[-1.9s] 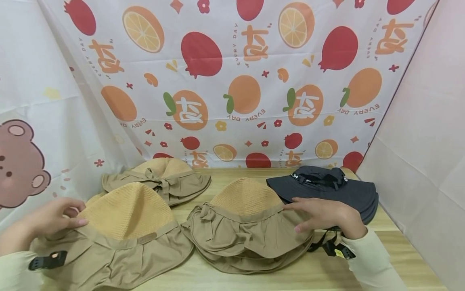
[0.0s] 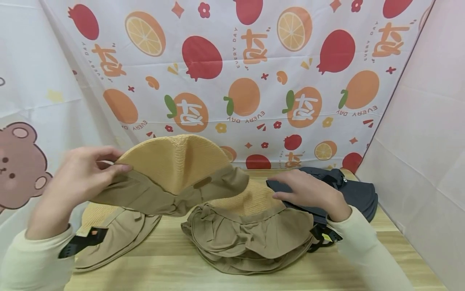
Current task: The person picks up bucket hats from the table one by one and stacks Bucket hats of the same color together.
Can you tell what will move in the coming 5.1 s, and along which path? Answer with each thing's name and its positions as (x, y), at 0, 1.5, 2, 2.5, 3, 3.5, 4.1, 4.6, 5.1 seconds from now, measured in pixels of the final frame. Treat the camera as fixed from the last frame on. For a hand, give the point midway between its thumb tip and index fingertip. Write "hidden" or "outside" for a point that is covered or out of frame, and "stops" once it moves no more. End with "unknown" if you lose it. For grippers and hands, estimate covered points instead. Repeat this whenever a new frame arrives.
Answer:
khaki straw bucket hat with leather tag: (173, 178) (231, 186) (237, 187) (246, 198) (249, 210) (249, 212) (250, 214) (252, 218) (252, 219)
left hand: (116, 168) (160, 189) (167, 190) (178, 197) (183, 206) (187, 210) (236, 197) (240, 199) (239, 203)
right hand: (258, 189) (262, 176) (277, 179) (284, 187) (284, 200) (282, 206) (248, 196) (246, 201) (247, 206)

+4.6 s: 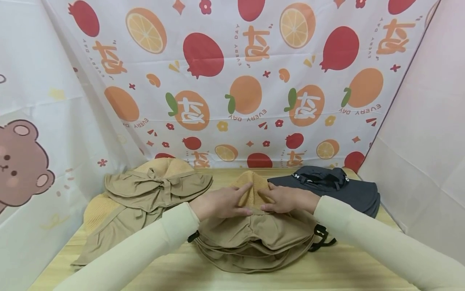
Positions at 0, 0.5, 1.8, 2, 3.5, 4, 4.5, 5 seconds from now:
khaki straw bucket hat with bow: (159, 183) (159, 183) (159, 183) (159, 183) (159, 183) (164, 171) (160, 156) (159, 139)
left hand: (241, 198) (240, 202) (234, 213) (226, 207) unknown
right hand: (247, 199) (248, 204) (252, 216) (257, 213) (281, 213) (279, 210) (273, 208) (268, 205)

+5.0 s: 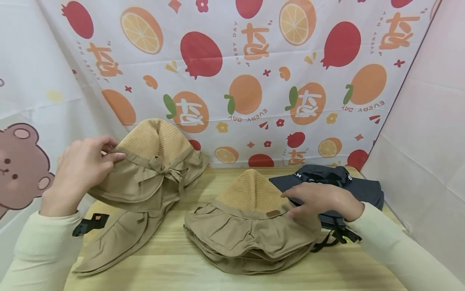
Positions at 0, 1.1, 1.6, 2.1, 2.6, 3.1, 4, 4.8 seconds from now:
khaki straw bucket hat with bow: (151, 165) (221, 178) (237, 178) (247, 189) (253, 190) (255, 205) (253, 209) (254, 209)
left hand: (110, 153) (165, 162) (174, 171) (186, 180) (188, 179) (192, 194) (193, 204) (205, 195)
right hand: (272, 208) (259, 166) (275, 174) (286, 175) (292, 176) (291, 192) (284, 200) (276, 198)

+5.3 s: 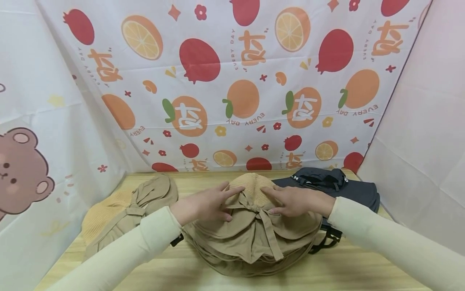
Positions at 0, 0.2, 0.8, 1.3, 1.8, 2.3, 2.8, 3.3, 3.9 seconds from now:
left hand: (226, 203) (226, 205) (224, 207) (225, 208) (225, 207) (225, 207) (211, 193) (151, 189) (109, 197)
right hand: (253, 201) (251, 202) (258, 212) (258, 214) (258, 214) (259, 213) (262, 207) (275, 204) (280, 208)

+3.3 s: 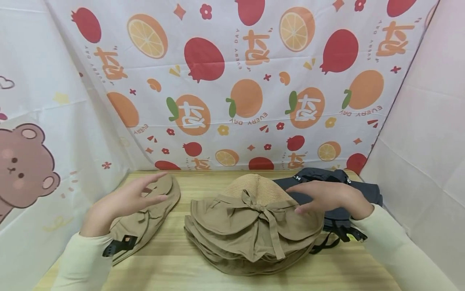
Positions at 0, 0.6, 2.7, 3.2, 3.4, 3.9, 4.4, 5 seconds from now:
khaki straw bucket hat with bow: (139, 217) (139, 217) hidden hidden (129, 203) (127, 200) (115, 197) (121, 193)
left hand: (155, 186) (113, 193) unknown

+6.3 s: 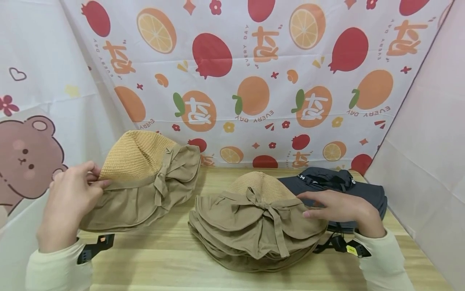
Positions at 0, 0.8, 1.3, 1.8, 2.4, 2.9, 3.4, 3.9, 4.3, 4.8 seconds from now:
khaki straw bucket hat with bow: (144, 180) (149, 175) (154, 170) (167, 165) (184, 162) (198, 163) (211, 159) (221, 156) (230, 151) (244, 150)
left hand: (93, 181) (94, 179) (98, 173) (105, 167) (115, 165) (129, 165) (140, 163) (147, 160) (165, 160) (178, 160)
right hand: (286, 207) (285, 206) (284, 201) (282, 197) (273, 177) (266, 160) (261, 141) (262, 140) (273, 134) (285, 136)

